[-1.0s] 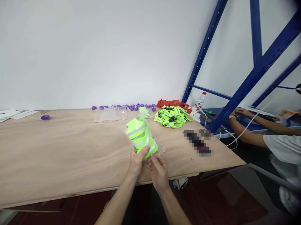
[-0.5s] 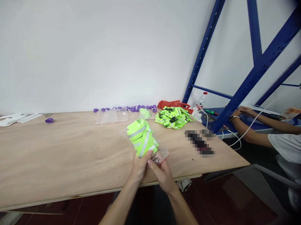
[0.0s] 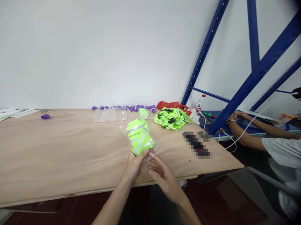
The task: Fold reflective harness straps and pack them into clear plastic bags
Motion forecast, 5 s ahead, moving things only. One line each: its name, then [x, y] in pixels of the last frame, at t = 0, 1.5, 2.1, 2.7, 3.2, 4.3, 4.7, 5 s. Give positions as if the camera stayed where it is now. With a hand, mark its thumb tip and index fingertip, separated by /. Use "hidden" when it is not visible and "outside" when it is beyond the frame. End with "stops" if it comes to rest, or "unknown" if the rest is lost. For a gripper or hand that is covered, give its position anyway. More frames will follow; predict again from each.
clear plastic bag with folded reflective harness: [140, 137] [137, 149] [137, 148] [138, 148] [138, 148] [139, 152] [140, 155] [140, 156]
left hand: [148, 148]/[145, 145] [135, 132]/[135, 135] [130, 129]/[131, 137] [129, 129]/[130, 137] [129, 129]/[130, 134] [134, 133]/[132, 137] [137, 135]/[135, 139] [137, 135]/[136, 138]
right hand: [151, 168]/[148, 155] [143, 131]/[141, 134] [143, 130]/[144, 135] [145, 130]/[145, 134] [145, 130]/[146, 133] [141, 132]/[141, 136] [139, 134]/[140, 138] [138, 135]/[138, 139]

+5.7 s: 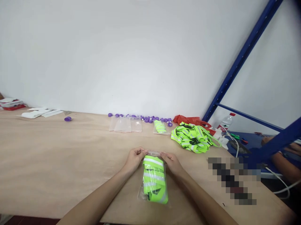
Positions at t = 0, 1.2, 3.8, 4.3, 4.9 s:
clear plastic bag with folded reflective harness: [154, 178] [145, 127] hidden [165, 147] [165, 147]
neon yellow reflective harness with black buckles: hidden hidden [172, 134] [162, 176] [151, 161]
left hand: [149, 149]/[147, 153] [144, 148]/[146, 149] [107, 134]/[111, 140] [87, 140]/[72, 150] [140, 172]/[142, 166]
right hand: [159, 151]/[154, 159] [147, 137]/[146, 132] [296, 82]/outside [273, 111]/[271, 107] [186, 141]/[184, 137]

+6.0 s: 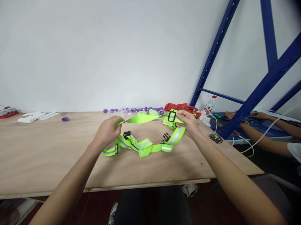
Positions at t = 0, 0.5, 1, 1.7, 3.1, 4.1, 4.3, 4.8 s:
neon yellow reflective harness with black buckles: [143, 141] [136, 139] [144, 145] [146, 147] [145, 158] [156, 135] [154, 138] [139, 141]
left hand: [121, 125]/[125, 122] [120, 121]/[113, 128] [121, 122]/[122, 125] [144, 106]/[149, 105] [138, 122]/[136, 117] [148, 144]/[146, 139] [139, 139]/[134, 143] [117, 130]/[113, 124]
right hand: [176, 113]/[178, 116] [178, 121]/[180, 110] [182, 122]/[184, 125] [165, 121]/[165, 116] [158, 128]/[154, 127] [163, 103]/[165, 103] [165, 117]/[167, 112] [167, 138]/[176, 144]

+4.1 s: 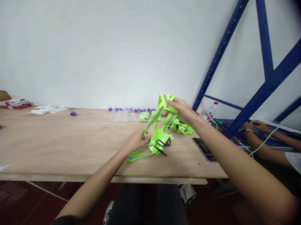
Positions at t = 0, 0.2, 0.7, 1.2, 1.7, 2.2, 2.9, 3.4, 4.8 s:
neon yellow reflective harness with black buckles: [158, 131] [155, 135] [141, 138] [142, 133] [139, 140] [147, 140] [147, 141] [148, 146] [165, 125]
left hand: [150, 140]/[147, 136] [141, 136]/[136, 139] [121, 125]/[118, 120] [148, 153]/[148, 146] [159, 143]/[161, 137] [140, 123]/[140, 124] [177, 140]/[172, 145] [169, 145]/[168, 142] [123, 123]/[130, 120]
right hand: [166, 101]/[167, 103] [166, 116]/[168, 112] [167, 137]/[175, 143] [165, 142]/[163, 139] [177, 154]/[169, 155] [205, 161]/[200, 161] [190, 151]/[183, 151] [203, 146]/[201, 142] [256, 108]/[270, 111]

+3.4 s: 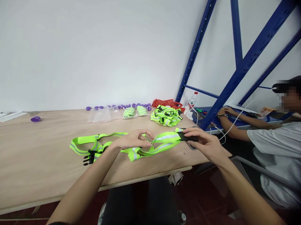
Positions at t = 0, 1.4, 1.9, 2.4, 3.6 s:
neon yellow reflective harness with black buckles: [132, 148] [148, 122] [145, 123] [133, 113] [120, 138]
left hand: [153, 144]/[153, 140] [95, 128]/[106, 121] [81, 125]/[77, 124] [83, 115]/[82, 100] [71, 113]/[79, 108]
right hand: [187, 139]/[185, 136] [232, 96]/[243, 98] [237, 94]/[247, 97] [232, 83]/[242, 79] [199, 108]/[203, 109]

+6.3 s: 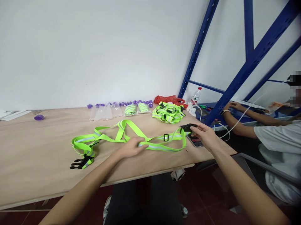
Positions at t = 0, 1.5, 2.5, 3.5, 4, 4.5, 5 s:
neon yellow reflective harness with black buckles: [129, 137] [129, 136] [127, 138] [131, 144] [130, 142] [131, 142] [132, 141]
left hand: [148, 145]/[146, 148] [135, 139]/[135, 134] [148, 137]/[147, 133] [160, 157]/[158, 146] [164, 154]/[158, 142] [174, 154]/[174, 140] [177, 156]/[174, 140]
right hand: [190, 127]/[191, 126] [182, 128]/[183, 123] [185, 132]/[179, 126] [199, 147]/[201, 149] [195, 140]/[193, 144] [190, 141]/[188, 134] [202, 142]/[199, 139]

